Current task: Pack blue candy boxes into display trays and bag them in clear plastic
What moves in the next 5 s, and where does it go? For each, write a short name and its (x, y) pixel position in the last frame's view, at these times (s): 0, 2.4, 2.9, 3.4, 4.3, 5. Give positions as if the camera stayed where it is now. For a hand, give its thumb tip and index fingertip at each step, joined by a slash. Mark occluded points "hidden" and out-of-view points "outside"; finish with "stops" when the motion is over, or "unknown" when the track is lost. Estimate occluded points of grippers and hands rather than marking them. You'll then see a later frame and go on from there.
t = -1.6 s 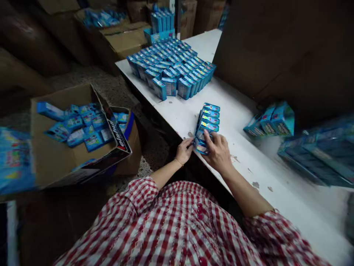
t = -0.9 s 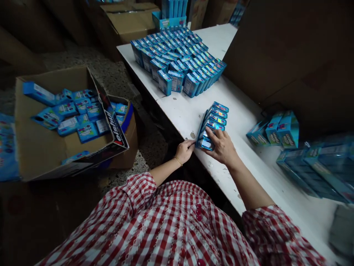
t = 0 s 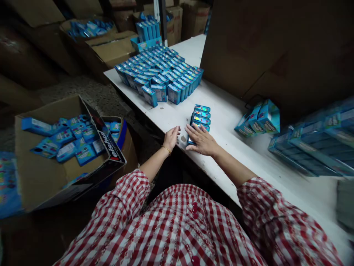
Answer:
blue display tray of candy boxes: (200, 124) (205, 149) (202, 145) (207, 147) (220, 153) (220, 153)
clear plastic bag: hidden outside outside outside (229, 150) (218, 135)
left hand: (178, 127)/(180, 127) (217, 142)/(218, 129) (211, 136)/(215, 128) unknown
right hand: (186, 147)/(185, 128) outside outside outside (232, 154)/(232, 160) (240, 150)/(236, 149)

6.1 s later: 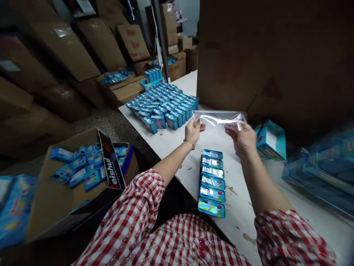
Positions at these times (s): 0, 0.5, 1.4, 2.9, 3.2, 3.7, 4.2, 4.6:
blue display tray of candy boxes: (212, 183) (212, 183) (212, 183) (212, 183) (212, 183) (212, 183) (210, 167) (202, 168)
clear plastic bag: (220, 120) (213, 141) (207, 146) (211, 147) (212, 152) (205, 182) (206, 167) (200, 168)
left hand: (201, 118)/(200, 117) (201, 150)/(202, 146) (198, 155)/(199, 153) (193, 167)/(191, 171) (195, 168)/(192, 169) (185, 206)/(183, 211) (186, 182)/(184, 190) (184, 187)/(184, 191)
right hand: (235, 122)/(234, 124) (217, 155)/(216, 152) (220, 159)/(217, 158) (219, 179)/(219, 183) (219, 176)/(219, 181) (224, 221)/(225, 230) (215, 200)/(212, 208) (203, 209)/(200, 211)

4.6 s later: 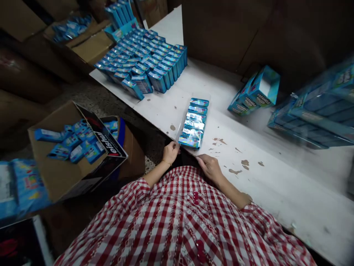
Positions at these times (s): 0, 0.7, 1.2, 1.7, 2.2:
blue display tray of candy boxes: (194, 124) (194, 122) (192, 121) (259, 149) (300, 138)
clear plastic bag: (192, 127) (193, 126) (191, 124) (254, 148) (300, 138)
left hand: (179, 145)/(180, 149) (180, 146)/(180, 153) (183, 140)/(180, 140) (247, 135)/(239, 128) (288, 122)/(286, 113)
right hand: (197, 158)/(195, 160) (190, 151)/(185, 151) (202, 93)/(203, 94) (324, 147)/(317, 152) outside

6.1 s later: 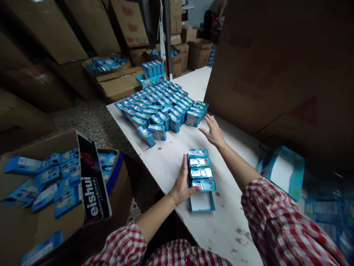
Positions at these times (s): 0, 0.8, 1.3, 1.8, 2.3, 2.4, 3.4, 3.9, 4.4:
blue cardboard display tray: (201, 195) (200, 193) (198, 194) (198, 187) (199, 187) (199, 187) (216, 228) (227, 233) outside
bunch of four blue candy boxes: (201, 170) (201, 170) (201, 170) (201, 170) (201, 170) (201, 170) (223, 206) (233, 217) (252, 253)
pair of blue candy boxes: (194, 117) (191, 119) (219, 229) (204, 204) (206, 206) (206, 206) (212, 247) (219, 247) outside
left hand: (200, 189)/(184, 157) (182, 178)/(174, 160) (192, 202)/(183, 180) (188, 208)/(188, 194) (189, 210)/(190, 198) (189, 209)/(190, 198) (210, 213)/(215, 210) (227, 229)/(218, 206) outside
right hand: (198, 129)/(203, 117) (187, 126)/(191, 111) (228, 248)/(231, 205) (206, 216)/(202, 191) (215, 219)/(203, 201) (213, 220)/(200, 200) (232, 257)/(237, 240) unknown

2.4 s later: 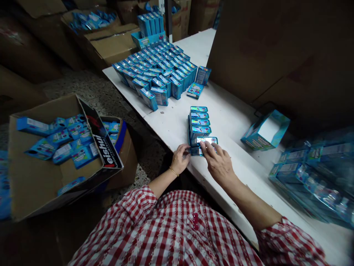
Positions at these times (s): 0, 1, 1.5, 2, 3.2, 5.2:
blue cardboard display tray: (198, 139) (210, 165) (217, 169) (229, 183) stops
bunch of four blue candy boxes: (200, 121) (217, 150) (223, 157) (232, 168) stops
pair of blue candy boxes: (204, 146) (206, 175) (210, 177) (232, 203) stops
clear plastic bag: hidden hidden outside outside (240, 142) (217, 136)
left hand: (190, 155)/(191, 147) (207, 153)/(210, 154) (219, 163)/(213, 152) (271, 237)/(259, 214) (216, 139)/(214, 131) (209, 144)/(208, 147)
right hand: (209, 155)/(200, 142) (220, 181)/(225, 171) outside outside (268, 154)/(270, 141) (228, 153)/(224, 152)

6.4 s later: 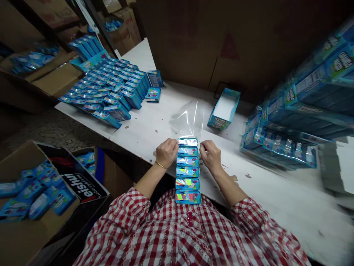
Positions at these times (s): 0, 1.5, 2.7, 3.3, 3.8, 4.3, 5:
clear plastic bag: (188, 123) (189, 128) (191, 128) (191, 128) (191, 128) (191, 128) (188, 165)
left hand: (177, 144)/(176, 147) (175, 146)/(174, 149) (175, 153)/(175, 158) (176, 151)/(174, 156) (177, 149)/(174, 148) (175, 150)/(174, 153) (173, 197)/(169, 202)
right hand: (202, 147)/(199, 149) (199, 151)/(200, 154) (199, 155)/(200, 155) (200, 156)/(200, 158) (199, 157)/(200, 159) (200, 156)/(200, 160) (204, 201)/(206, 207)

